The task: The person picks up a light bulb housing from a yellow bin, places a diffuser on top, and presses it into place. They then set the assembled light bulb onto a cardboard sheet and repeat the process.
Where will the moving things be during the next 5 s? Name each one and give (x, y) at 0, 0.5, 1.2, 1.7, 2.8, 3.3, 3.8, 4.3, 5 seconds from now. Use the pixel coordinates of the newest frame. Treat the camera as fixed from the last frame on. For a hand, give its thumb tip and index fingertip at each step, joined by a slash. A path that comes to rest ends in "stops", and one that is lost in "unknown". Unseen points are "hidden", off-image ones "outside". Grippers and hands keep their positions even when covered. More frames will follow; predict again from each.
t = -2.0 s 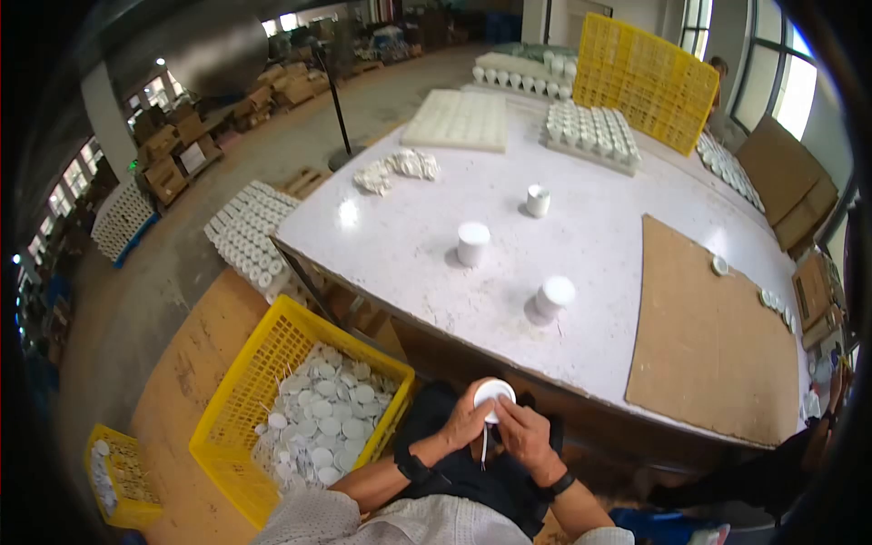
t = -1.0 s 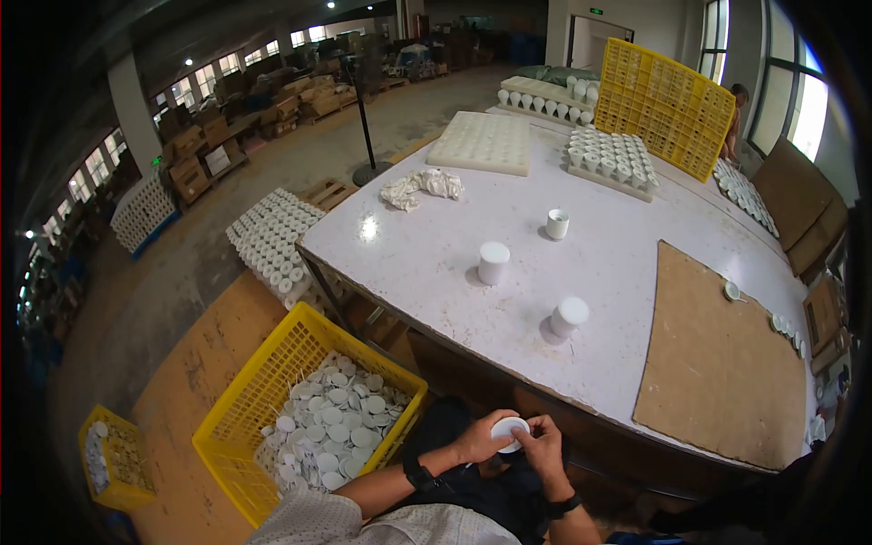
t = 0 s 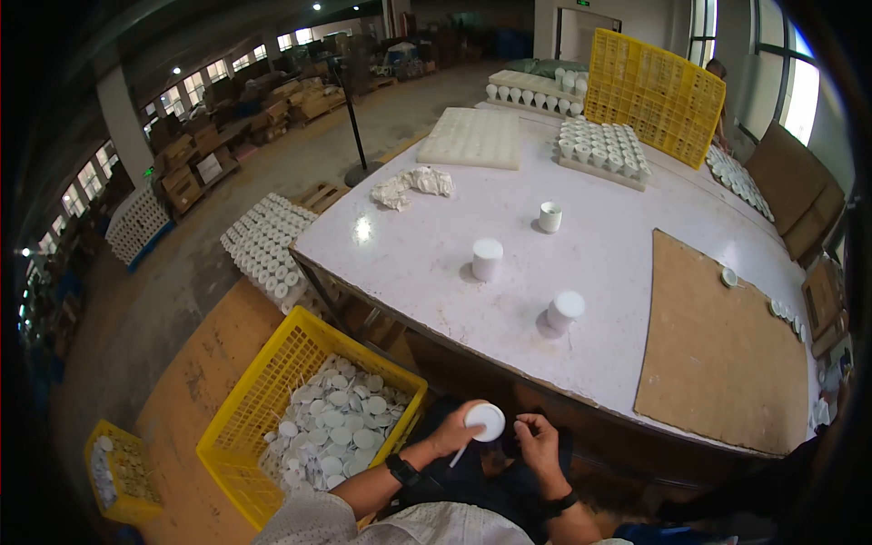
round white light housing with wire: hidden hidden hidden hidden hidden (746, 360) (746, 360) (713, 358) (663, 399)
left hand: (484, 427)/(485, 405) (335, 425)/(333, 410) (303, 438)/(298, 433) (350, 402)/(351, 411) (477, 420)/(472, 420) (478, 420)/(472, 421) (465, 413)/(464, 412) (479, 416)/(476, 411) (509, 432)/(509, 432)
right hand: (518, 423)/(519, 422) (581, 419)/(579, 419) (638, 396)/(634, 399) (667, 381)/(666, 384) (661, 383)/(661, 385) (661, 384)/(663, 383) (712, 380)/(720, 383) (709, 404)/(711, 408) (629, 444)/(621, 441)

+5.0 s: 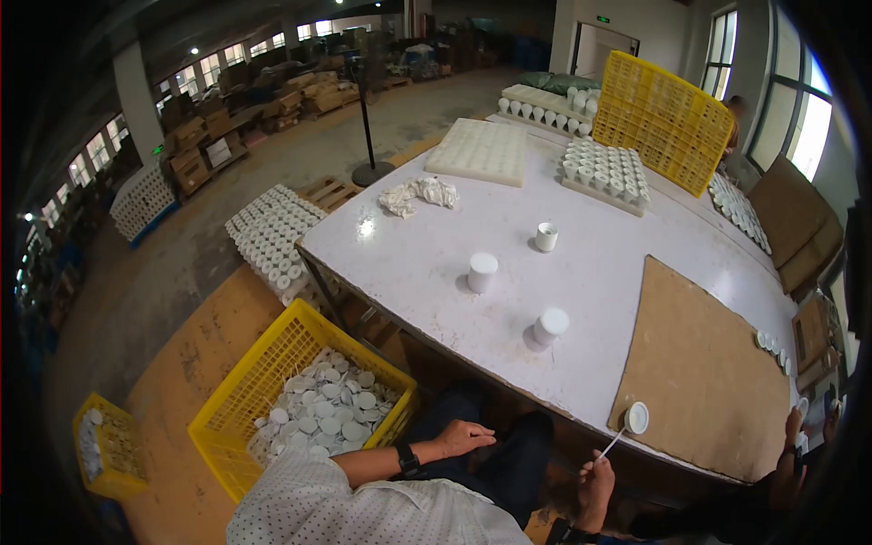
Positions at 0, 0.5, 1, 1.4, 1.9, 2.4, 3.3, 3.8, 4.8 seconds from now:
round white light housing with wire: (636, 417) (592, 406) (530, 397) (507, 383) (500, 387) (493, 393) (497, 388) (500, 392) (486, 401)
white diffuser disc: hidden hidden hidden (554, 316) (560, 319) (584, 359) (521, 394) (501, 393) (488, 400)
left hand: (491, 434)/(490, 434) (553, 433)/(553, 404) (535, 419)/(530, 388) (513, 406)/(503, 364) (507, 409)/(494, 369) (500, 414)/(492, 376) (502, 410)/(497, 370) (505, 406)/(501, 376) (490, 399)/(490, 381)
right hand: (602, 455)/(595, 453) (556, 459)/(549, 454) (528, 453)/(531, 447) (565, 325)/(572, 340) (571, 325)/(572, 341) (584, 353)/(583, 360) (530, 392)/(529, 397) (509, 395)/(518, 398) (496, 401)/(505, 408)

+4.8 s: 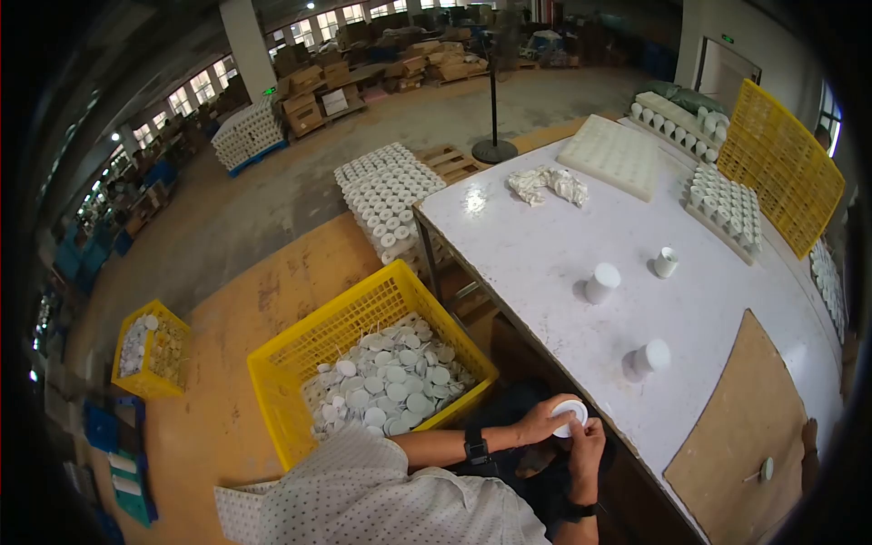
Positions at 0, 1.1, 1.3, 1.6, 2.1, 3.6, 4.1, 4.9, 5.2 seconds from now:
round white light housing with wire: (568, 417) (417, 384) hidden hidden hidden hidden hidden hidden hidden
round white light housing with wire: (767, 469) (767, 469) (767, 469) (746, 454) (702, 468) (569, 409) (558, 408) (564, 411) (571, 411)
white diffuser disc: hidden hidden hidden hidden hidden (656, 352) (663, 357) (656, 408) (649, 405)
left hand: (572, 415)/(578, 397) (418, 388)/(416, 370) (399, 388)/(399, 376) (382, 382)/(381, 372) (428, 382)/(426, 382) (567, 429)/(569, 399) (559, 427)/(560, 399) (566, 429)/(567, 400) (568, 432)/(572, 401)
right hand: (576, 418)/(582, 427) (745, 476)/(743, 484) (741, 481)/(738, 487) (721, 488)/(721, 493) (667, 505)/(662, 509) (663, 359)/(661, 375) (670, 364)/(665, 375) (653, 403)/(649, 411) (650, 401)/(642, 414)

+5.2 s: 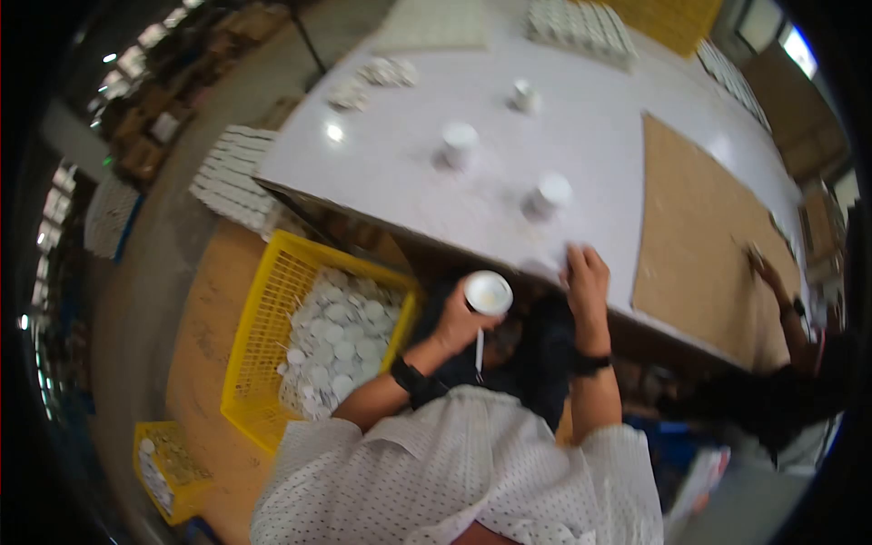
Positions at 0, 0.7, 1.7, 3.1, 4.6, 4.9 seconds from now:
round white light housing with wire: (488, 294) (497, 286) (501, 298) (503, 304) hidden hidden
white diffuser disc: (574, 251) (543, 287) (501, 296) (498, 303) hidden hidden
round white light housing with wire: (755, 255) (755, 255) (755, 255) (755, 255) (694, 236) (668, 258)
left hand: (501, 315)/(489, 280) (508, 309)/(501, 270) (503, 302)/(500, 276) (496, 304)/(497, 280) (308, 356)/(303, 351) (330, 345)/(325, 344)
right hand: (572, 247)/(570, 264) (554, 290)/(557, 285) (521, 319)/(517, 296) (521, 298)/(527, 299) (664, 278)/(666, 275) (660, 313)/(658, 308)

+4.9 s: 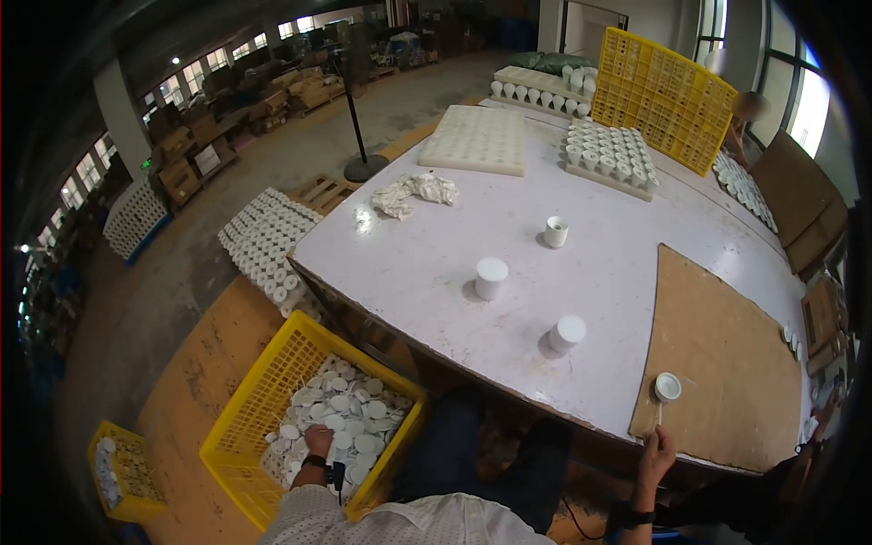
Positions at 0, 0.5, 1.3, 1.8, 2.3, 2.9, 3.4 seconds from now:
round white light housing with wire: (666, 387) (668, 406) (560, 420) (505, 412) (487, 418) (508, 414) (518, 419)
white diffuser disc: hidden hidden (570, 325) (570, 325) (569, 324) (578, 382) (514, 413)
left hand: (330, 431)/(325, 430) (405, 421)/(408, 417) (552, 443)/(549, 414) (512, 430)/(503, 403) (496, 435)/(486, 407) (511, 431)/(507, 397) (520, 424)/(518, 399)
right hand: (656, 434)/(654, 429) (657, 458)/(660, 450) (528, 478)/(525, 473) (581, 357)/(584, 367) (583, 328)/(580, 340) (573, 386)/(571, 378) (531, 436)/(524, 420)

